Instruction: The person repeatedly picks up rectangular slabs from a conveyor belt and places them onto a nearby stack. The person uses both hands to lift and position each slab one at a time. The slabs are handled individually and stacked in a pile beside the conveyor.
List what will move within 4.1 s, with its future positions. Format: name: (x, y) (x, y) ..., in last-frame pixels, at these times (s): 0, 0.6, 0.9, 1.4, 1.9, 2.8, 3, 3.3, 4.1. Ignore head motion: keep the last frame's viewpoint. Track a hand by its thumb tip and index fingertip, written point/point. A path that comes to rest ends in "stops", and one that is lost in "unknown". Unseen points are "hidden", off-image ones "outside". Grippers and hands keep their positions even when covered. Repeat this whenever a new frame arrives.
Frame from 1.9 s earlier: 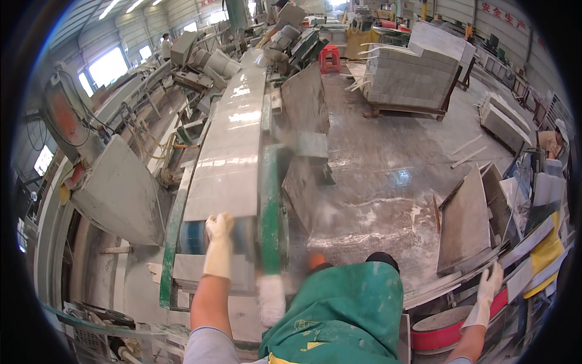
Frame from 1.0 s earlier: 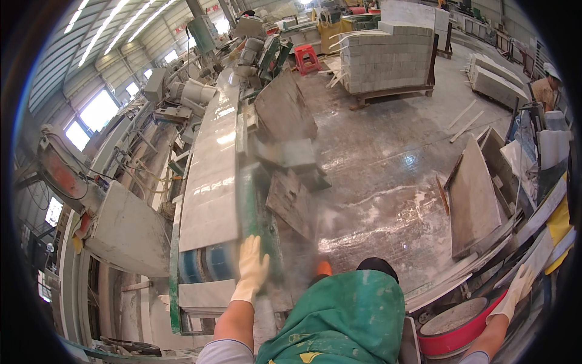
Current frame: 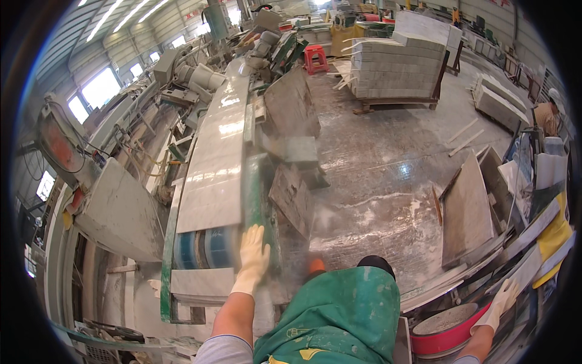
pale rectangular marble slab: (209, 218) (209, 218) (209, 218) (210, 216) (211, 215) (209, 210) (210, 209) (211, 208) (209, 204)
pale rectangular marble slab: (523, 274) (523, 274) (523, 274) (523, 274) (523, 274) (523, 274) (523, 274) (518, 287) (249, 213)
right hand: (507, 281)/(516, 279) (506, 283)/(514, 281) (505, 284)/(513, 282) (504, 287)/(512, 285) (506, 285)/(513, 286) (496, 296)/(507, 295) (490, 298)/(506, 294) (516, 282)/(517, 280) (281, 244)/(263, 213)

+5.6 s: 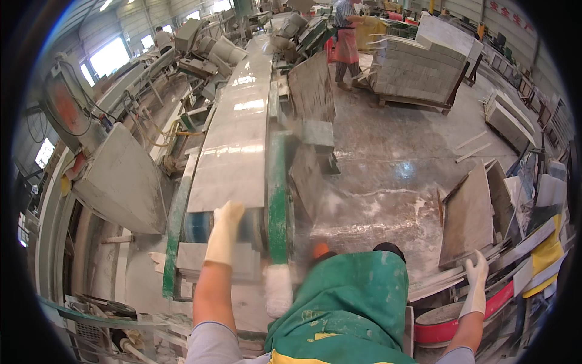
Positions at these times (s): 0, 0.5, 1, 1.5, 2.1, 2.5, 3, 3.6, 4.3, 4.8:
left hand: (230, 202)/(229, 201) (293, 216)/(290, 195) (284, 220)/(281, 200) (281, 219)/(278, 201) (282, 219)/(280, 200) (283, 219)/(280, 199) (285, 219)/(282, 199) (286, 219)/(283, 200) (289, 218)/(286, 201) (291, 217)/(287, 201)
right hand: (471, 262)/(477, 251) (502, 290)/(509, 288) (508, 287)/(512, 288) (503, 289)/(511, 287) (500, 289)/(508, 287) (497, 290)/(506, 288) (496, 290)/(505, 288) (493, 292)/(502, 289) (490, 295)/(499, 291) (487, 297)/(497, 293)

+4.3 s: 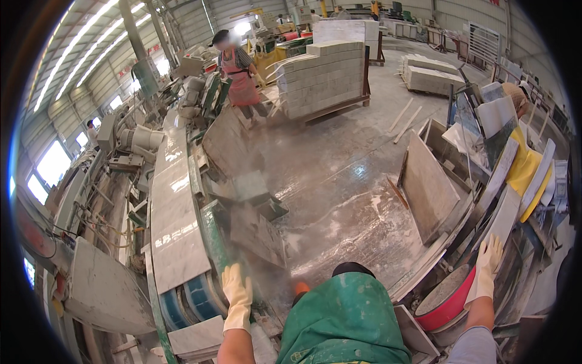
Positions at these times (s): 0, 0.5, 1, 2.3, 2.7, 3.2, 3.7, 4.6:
pale rectangular marble slab: (501, 222) (501, 222) (501, 222) (500, 226) (502, 229) (452, 192) (203, 272) (190, 282)
left hand: (247, 279)/(237, 265) (249, 277)/(238, 265) (250, 279)/(240, 266) (251, 277)/(243, 267) (254, 276)/(247, 266) (265, 251)/(267, 244) (219, 271)/(217, 265) (193, 283)/(192, 282)
right hand: (485, 244)/(493, 234) (483, 247)/(492, 237) (482, 251)/(490, 241) (477, 250)/(497, 238) (479, 261)/(501, 245) (448, 224)/(455, 204) (254, 276)/(229, 260) (401, 229)/(401, 213)

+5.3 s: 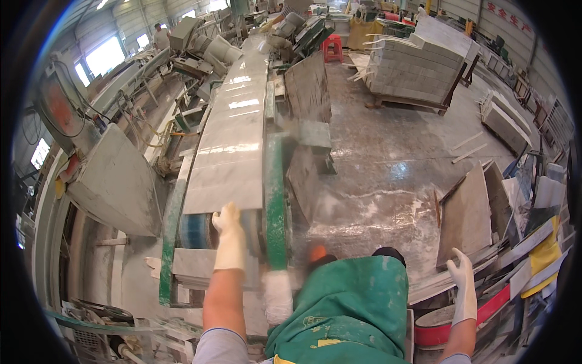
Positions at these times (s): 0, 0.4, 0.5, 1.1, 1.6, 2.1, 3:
left hand: (224, 206)/(217, 210) (284, 219)/(280, 202) (289, 223)/(286, 205) (280, 228)/(275, 208) (279, 228)/(275, 208) unknown
right hand: (451, 263)/(456, 251) (496, 279)/(504, 275) (498, 285)/(506, 282) (504, 285)/(508, 286) (504, 284)/(508, 288) (501, 286)/(507, 286) (498, 287)/(504, 287)

